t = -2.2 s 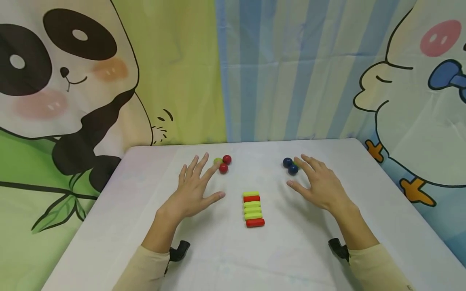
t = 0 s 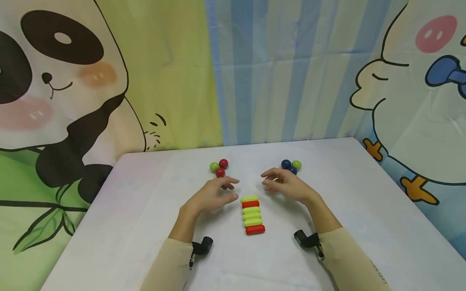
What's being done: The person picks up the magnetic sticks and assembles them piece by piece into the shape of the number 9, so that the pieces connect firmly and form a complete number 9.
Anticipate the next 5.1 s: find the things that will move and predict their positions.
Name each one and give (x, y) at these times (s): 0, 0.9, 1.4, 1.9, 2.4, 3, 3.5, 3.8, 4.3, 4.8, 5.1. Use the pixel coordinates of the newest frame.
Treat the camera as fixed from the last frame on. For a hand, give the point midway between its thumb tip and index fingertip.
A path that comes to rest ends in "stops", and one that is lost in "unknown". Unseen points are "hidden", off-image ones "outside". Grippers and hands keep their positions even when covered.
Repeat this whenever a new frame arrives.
yellow magnetic stick: (250, 199) (250, 199) (249, 195) (249, 190) (250, 186) stops
left hand: (236, 191) (243, 196) (244, 195) (244, 193) (245, 189) stops
right hand: (262, 181) (251, 192) (249, 193) (250, 190) (252, 188) (252, 185) (264, 176) (272, 172) (280, 171) (287, 171) (289, 173)

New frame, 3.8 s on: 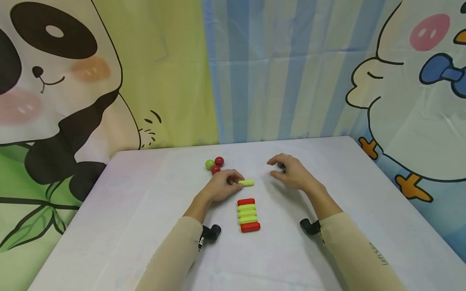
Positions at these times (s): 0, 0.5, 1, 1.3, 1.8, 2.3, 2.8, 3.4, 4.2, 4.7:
blue magnetic ball: (288, 169) (288, 169) (291, 169) (290, 171) (286, 176) (277, 179) (268, 179) (259, 180) stops
right hand: (268, 170) (276, 169) (282, 169) (285, 171) (283, 177) (275, 180) (266, 181) (257, 182) stops

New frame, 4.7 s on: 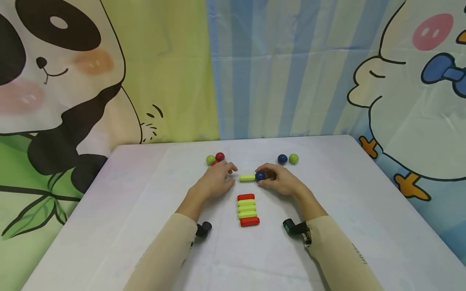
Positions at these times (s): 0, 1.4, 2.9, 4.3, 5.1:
red magnetic ball: (215, 163) (215, 171) (236, 181) (235, 177) (238, 173)
left hand: (233, 177) (215, 170) (235, 182) (233, 178) (232, 182)

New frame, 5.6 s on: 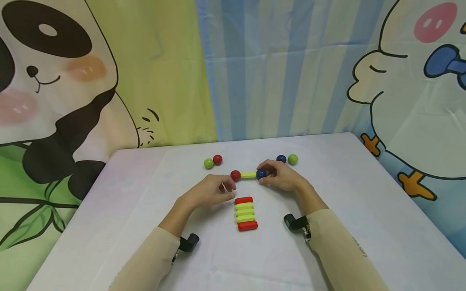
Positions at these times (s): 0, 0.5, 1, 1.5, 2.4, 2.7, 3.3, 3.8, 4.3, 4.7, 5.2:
red magnetic stick: (244, 200) (244, 200) (245, 200) (241, 199) (234, 188) (234, 185) (233, 183) (234, 185) stops
left hand: (233, 195) (238, 198) (242, 200) (240, 199) (232, 190) (230, 187) (230, 187) (231, 190) (231, 191) (231, 191) (226, 185)

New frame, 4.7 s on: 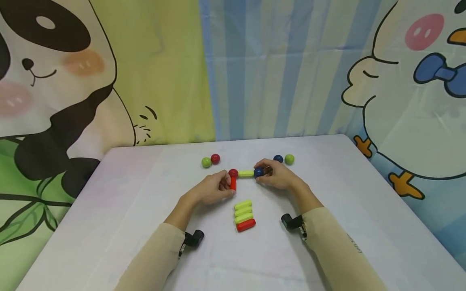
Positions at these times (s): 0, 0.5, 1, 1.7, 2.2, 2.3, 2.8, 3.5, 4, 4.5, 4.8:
red magnetic ball: (216, 158) (216, 158) (216, 158) (216, 158) (216, 158) (216, 158) (215, 158) (214, 161) (222, 184) (230, 190) (231, 189)
left hand: (230, 190) (224, 183) (220, 170) (214, 155) (214, 157) (214, 158) (217, 159) (216, 161) (222, 184) (229, 192) (230, 192)
right hand: (254, 174) (250, 171) (243, 173) (237, 180) (229, 183) (229, 184) (231, 184) (231, 182) stops

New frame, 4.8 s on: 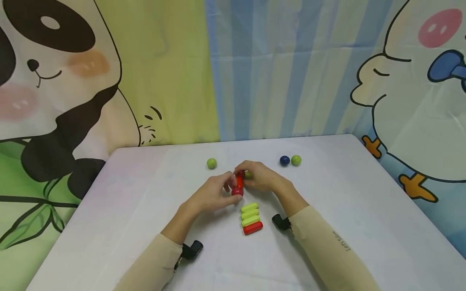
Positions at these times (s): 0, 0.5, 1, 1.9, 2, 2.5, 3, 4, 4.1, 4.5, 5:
yellow magnetic stick: (250, 208) (250, 208) (250, 208) (250, 208) (250, 208) (250, 208) (250, 208) (252, 206) (253, 205) (256, 201) (256, 191)
right hand: (236, 180) (237, 177) (256, 172) (262, 169) (262, 168) (259, 175) (254, 195) (252, 206) (252, 205) (254, 202) (255, 193)

